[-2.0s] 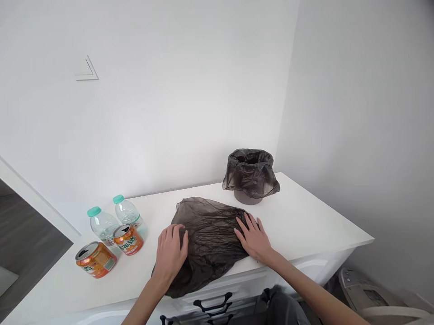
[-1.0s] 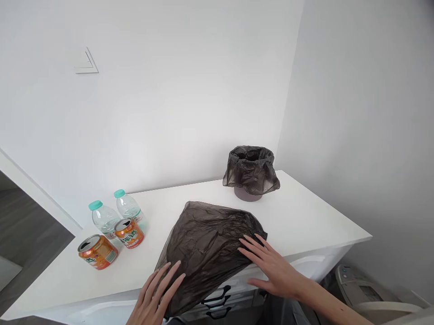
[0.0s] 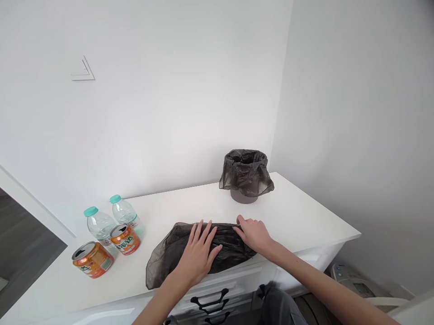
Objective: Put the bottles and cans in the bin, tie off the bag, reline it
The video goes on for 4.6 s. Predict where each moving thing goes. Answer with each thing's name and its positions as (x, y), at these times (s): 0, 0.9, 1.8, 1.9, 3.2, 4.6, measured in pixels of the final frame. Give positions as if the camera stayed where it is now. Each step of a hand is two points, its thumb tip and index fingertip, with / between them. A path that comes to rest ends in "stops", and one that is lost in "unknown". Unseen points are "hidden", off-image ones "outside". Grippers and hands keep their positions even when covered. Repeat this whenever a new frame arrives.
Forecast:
flat black trash bag: (203, 250) (208, 247) (203, 275) (202, 277) (207, 259) (212, 260)
left hand: (218, 249)/(218, 227) (186, 253)/(188, 239) outside/(222, 317) (203, 322)/(205, 300) (188, 264)/(183, 248) (199, 259)/(201, 241)
right hand: (236, 227)/(236, 225) (251, 239)/(254, 235) (183, 252)/(188, 235) (187, 243)/(186, 232) (232, 250)/(222, 235) (220, 241)/(220, 233)

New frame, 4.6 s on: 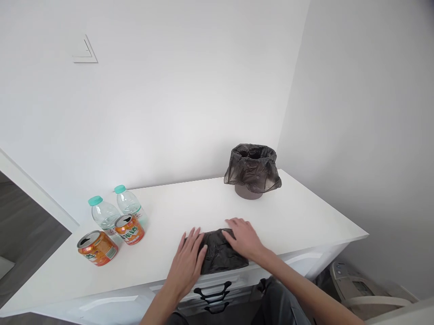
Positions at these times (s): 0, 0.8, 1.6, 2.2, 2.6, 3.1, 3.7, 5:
flat black trash bag: (217, 252) (271, 214) (289, 214) stops
translucent black bin liner: (252, 168) (252, 168) (252, 168) (252, 168) (252, 168) (252, 168) (252, 168) (221, 192)
mauve plastic bin: (250, 182) (250, 182) (250, 182) (250, 182) (250, 182) (250, 182) (250, 182) (219, 211)
left hand: (203, 250)/(205, 233) (175, 236)/(181, 238) (181, 236)/(184, 239) (187, 242)/(183, 227) unknown
right hand: (224, 234)/(224, 226) (279, 206)/(277, 196) (271, 216)/(270, 205) (234, 231)/(230, 216) unknown

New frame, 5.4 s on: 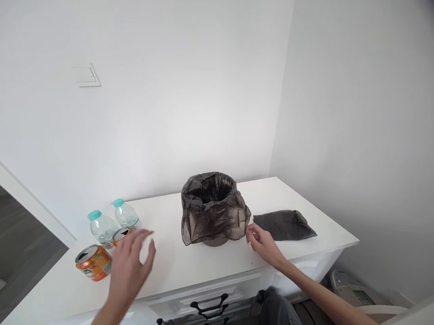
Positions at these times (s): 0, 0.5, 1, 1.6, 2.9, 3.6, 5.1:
clear bottle with teal cap: (127, 216) (132, 216) (191, 177) (199, 203) hidden hidden hidden
clear bottle with teal cap: (104, 228) (104, 228) (104, 228) (104, 228) (215, 194) hidden hidden
orange soda can: (123, 237) (123, 237) (123, 237) (123, 237) (123, 237) (132, 248) (210, 194)
left hand: (153, 244)/(153, 232) (131, 202)/(129, 198) (181, 168)/(180, 155) (171, 192)/(174, 183) (213, 190)/(219, 186) (140, 238)/(145, 228) (138, 211)/(133, 200)

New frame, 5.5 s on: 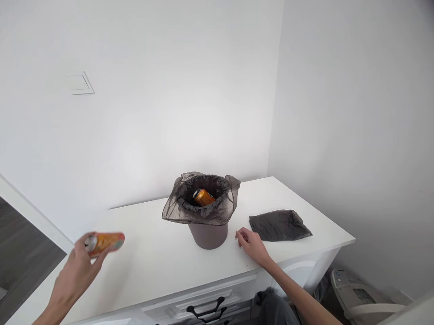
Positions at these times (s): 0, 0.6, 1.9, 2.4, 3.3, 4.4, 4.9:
translucent black bin liner: (201, 199) (201, 199) (197, 223) (187, 194) (200, 219) (176, 213) (173, 214)
orange soda can: (104, 243) (203, 213) (203, 213) (203, 213) hidden hidden hidden
left hand: (111, 241)/(96, 233) (198, 197)/(197, 185) (175, 192)/(170, 187) (141, 176)/(136, 169) (174, 215)/(175, 204) (163, 177)/(162, 180) (163, 168)/(163, 175)
right hand: (236, 231)/(238, 241) (236, 230)/(237, 240) (224, 193)/(228, 181) (244, 163)/(249, 159) (235, 227)/(234, 207) (207, 148)/(204, 161) (192, 154)/(196, 163)

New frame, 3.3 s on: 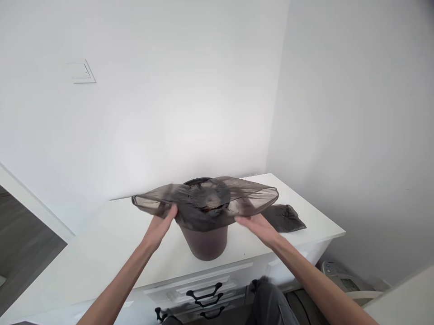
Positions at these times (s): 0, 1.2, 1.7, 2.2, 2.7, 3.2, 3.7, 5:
translucent black bin liner: (205, 202) (193, 191) (193, 190) (189, 190) (200, 190) (213, 186) (213, 194) (205, 205)
left hand: (178, 202)/(177, 193) (168, 166)/(167, 169) (168, 158)/(168, 163) (202, 186)/(201, 180) (201, 184)/(186, 168) (208, 185)/(215, 198) (202, 185)/(204, 190) (192, 180)/(188, 193)
right hand: (235, 214)/(234, 197) (211, 138)/(207, 152) (196, 144)/(200, 154) unknown

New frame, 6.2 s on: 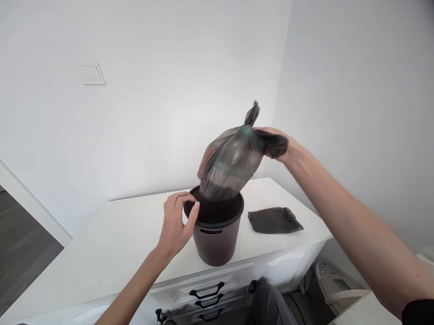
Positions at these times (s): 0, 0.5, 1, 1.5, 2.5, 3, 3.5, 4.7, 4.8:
flat black trash bag: (274, 220) (274, 220) (274, 220) (274, 220) (274, 220) (274, 220) (274, 220) (263, 269) (264, 269)
translucent black bin liner: hidden (269, 181) (261, 186) stops
mauve plastic bin: (215, 230) (214, 218) (204, 214) stops
left hand: (197, 205)/(196, 199) (222, 225)/(212, 228) (214, 216)/(205, 222) (213, 219)/(213, 206) (183, 245)/(176, 234) (184, 245)/(177, 234) (184, 246)/(177, 235) (234, 268)/(227, 243) (246, 272)/(243, 256)

